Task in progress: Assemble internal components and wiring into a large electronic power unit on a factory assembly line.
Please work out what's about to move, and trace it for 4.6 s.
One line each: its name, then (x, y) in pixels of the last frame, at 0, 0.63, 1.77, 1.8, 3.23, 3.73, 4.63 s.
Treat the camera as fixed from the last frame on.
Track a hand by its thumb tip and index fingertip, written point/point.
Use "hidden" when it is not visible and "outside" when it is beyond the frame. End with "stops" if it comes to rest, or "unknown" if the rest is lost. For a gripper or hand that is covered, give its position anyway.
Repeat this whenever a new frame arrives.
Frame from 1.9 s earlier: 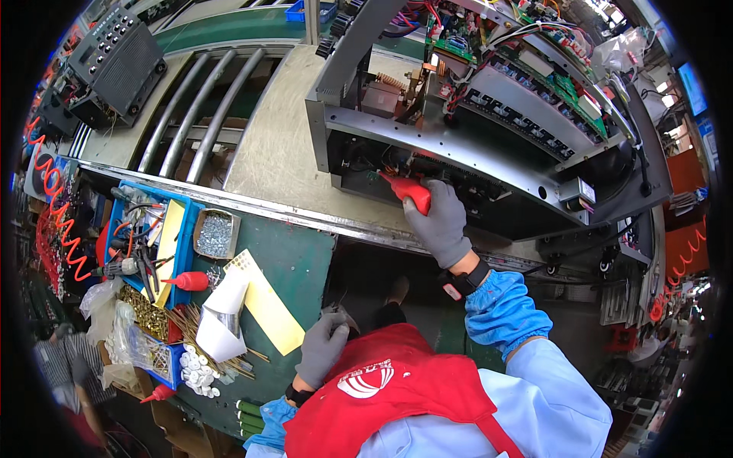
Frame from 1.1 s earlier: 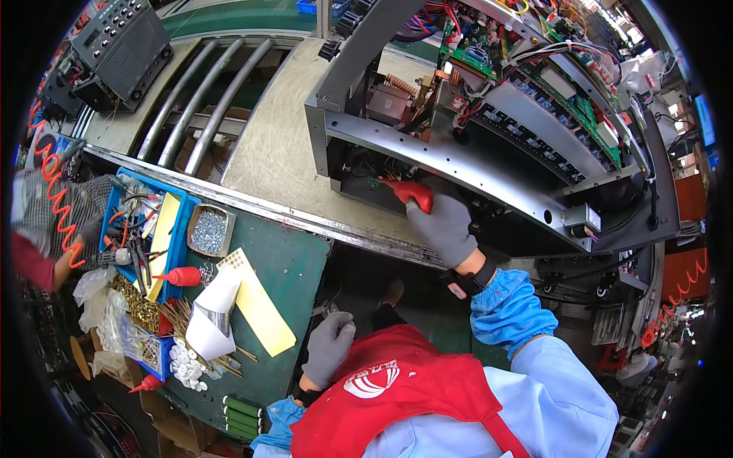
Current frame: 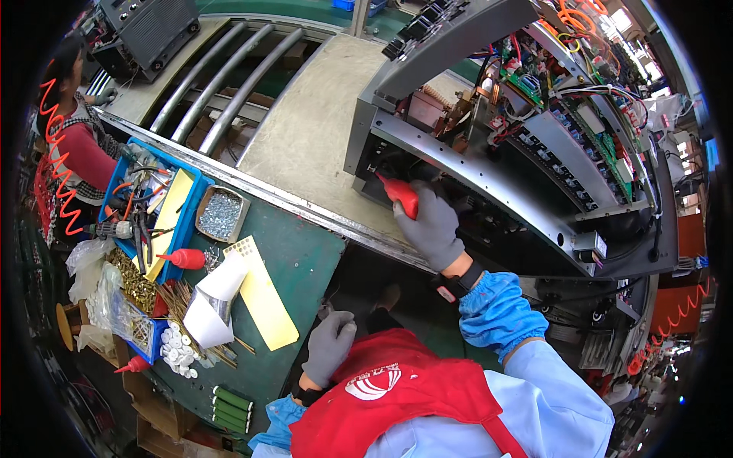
red squeeze bottle with long nozzle: (401, 195) (389, 207) (274, 242) (271, 244) hidden hidden hidden
left hand: (351, 325)/(349, 317) (338, 327)/(336, 320) (305, 274)/(285, 260) (303, 290)/(286, 279) (260, 405)/(259, 389) (253, 420)/(249, 401) (243, 419)/(248, 399)
right hand: (398, 204)/(412, 182) (388, 220)/(399, 199) (359, 322)/(348, 310) (353, 323)/(343, 312) (232, 364)/(228, 359) (224, 372)/(225, 365) (225, 367)/(222, 361)

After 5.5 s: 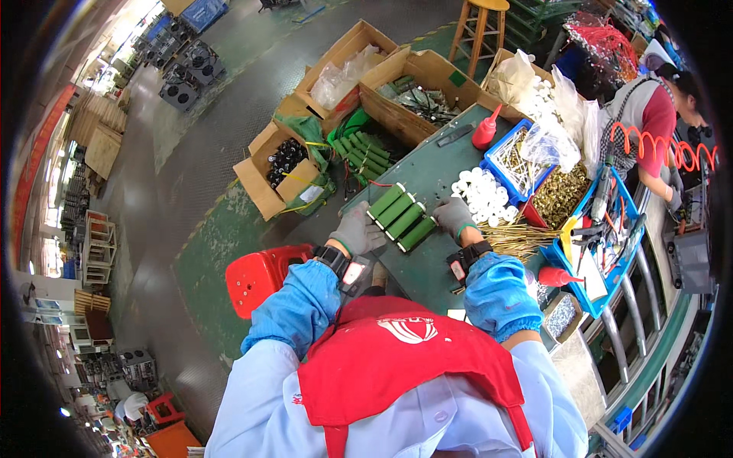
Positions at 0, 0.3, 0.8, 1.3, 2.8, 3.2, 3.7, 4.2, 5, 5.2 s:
wired bank of four green cylindrical resistors: (402, 218) (402, 218) (393, 218) (404, 216) (320, 168) (346, 180) (398, 196) (425, 268) outside outside
left hand: (367, 200)/(377, 221) (368, 198)/(381, 216) (366, 189)/(390, 205) (374, 196)/(391, 209) (322, 179)/(342, 167) (346, 188)/(366, 170) (394, 182)/(422, 171) (413, 276)/(450, 252) outside outside
right hand: (438, 212)/(437, 210) (437, 213)/(436, 211) (433, 212)/(433, 210) (433, 213)/(427, 210) (354, 201)/(359, 182) (385, 206)/(387, 190) (419, 224)/(432, 197) (508, 343)/(518, 328) (531, 413)/(531, 413) (529, 419)/(528, 417)

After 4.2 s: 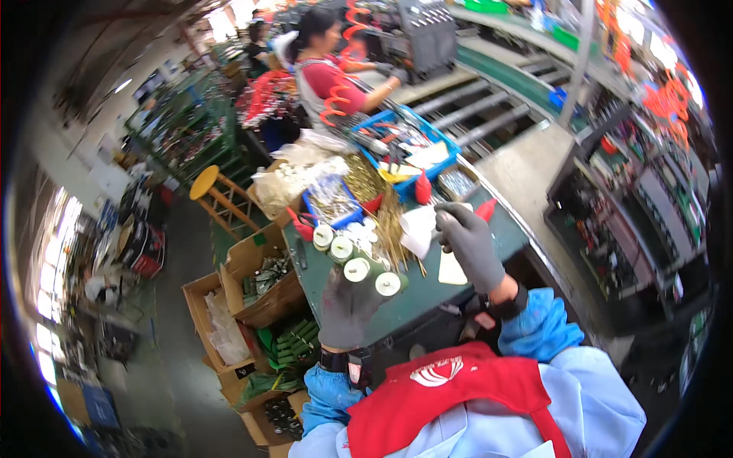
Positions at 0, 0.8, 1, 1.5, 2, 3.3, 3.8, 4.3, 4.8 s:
wired bank of four green cylindrical resistors: (355, 261) (584, 266) (594, 254) (547, 230) (542, 243) (578, 217) hidden hidden hidden
left hand: (380, 288)/(366, 258) (557, 261)/(560, 255) (570, 250)/(568, 243) (533, 223)/(540, 236) (541, 231)/(548, 246) (554, 218)/(563, 220) (563, 214)/(569, 213) (570, 211)/(577, 210) (569, 218)/(573, 217)
right hand: (440, 218)/(433, 213) (538, 195)/(535, 195) (546, 196)/(544, 197) (561, 205)/(557, 203) (570, 220)/(573, 218) (584, 239)/(591, 224) (581, 252)/(573, 245) (581, 255)/(584, 242) (578, 252)/(570, 246)

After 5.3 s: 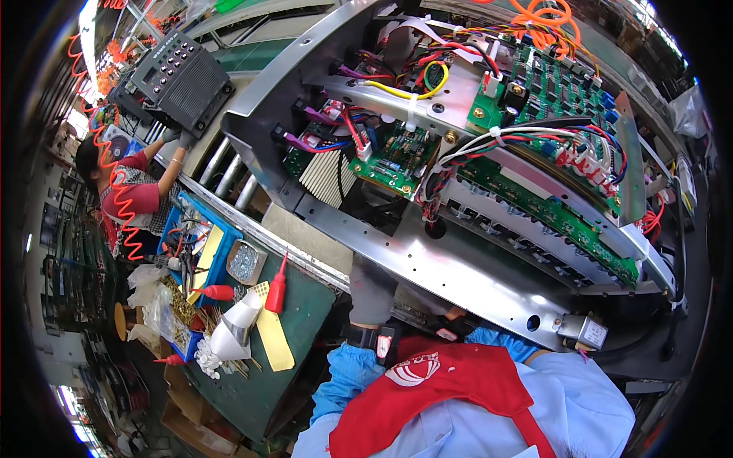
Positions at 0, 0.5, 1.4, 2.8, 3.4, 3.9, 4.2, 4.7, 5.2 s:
left hand: (388, 268)/(383, 247) (392, 269)/(388, 258) (388, 263)/(384, 244) (382, 248)/(373, 226) (381, 245)/(378, 226) stops
right hand: (427, 267)/(412, 256) (438, 264)/(415, 252) (392, 289)/(396, 271) (380, 238)/(382, 191) (393, 241)/(386, 188) (395, 241)/(385, 190) (389, 244)/(390, 188) stops

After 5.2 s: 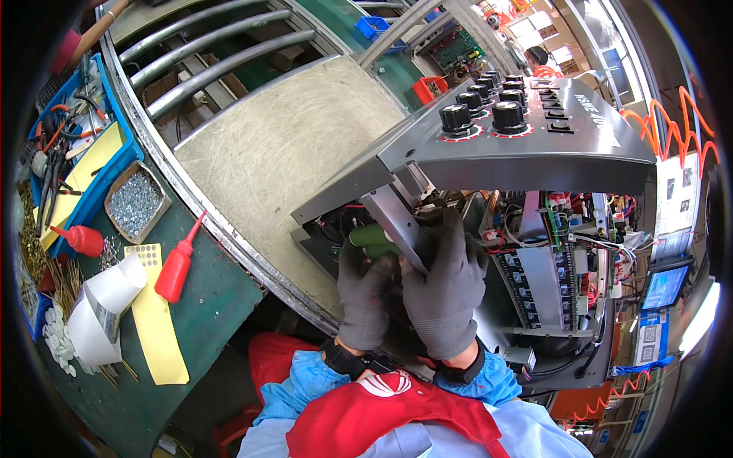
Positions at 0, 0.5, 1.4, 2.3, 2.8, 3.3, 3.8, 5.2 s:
left hand: (386, 258)/(371, 232) (387, 258)/(368, 230) (386, 257)/(370, 229) (384, 253)/(372, 230) (391, 250)/(377, 223) (389, 260)/(370, 232) (366, 284)/(359, 255) (342, 277)/(339, 243)
right hand: (409, 260)/(458, 207) (408, 258)/(460, 206) (407, 257)/(458, 206) (394, 236)/(431, 192) (400, 241)/(439, 189) (463, 294)/(476, 266) (392, 323)/(385, 295) (323, 346)/(310, 333)

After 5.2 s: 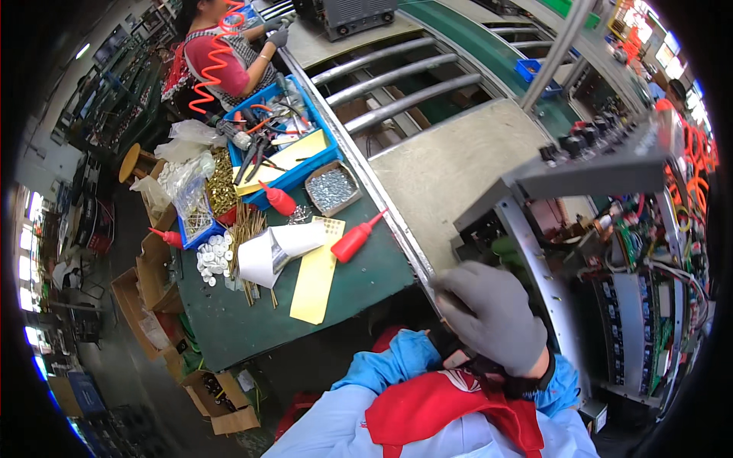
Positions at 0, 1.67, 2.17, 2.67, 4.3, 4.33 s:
left hand: (479, 271)/(485, 245) (496, 294)/(501, 264) (497, 292)/(502, 262) (492, 269)/(499, 258) (498, 265)/(511, 263) (497, 264)/(510, 262)
right hand: (444, 296)/(440, 284) (579, 336)/(579, 325) (586, 345)/(578, 340) (569, 308)/(560, 305) (556, 310)/(556, 307) (556, 310)/(557, 308)

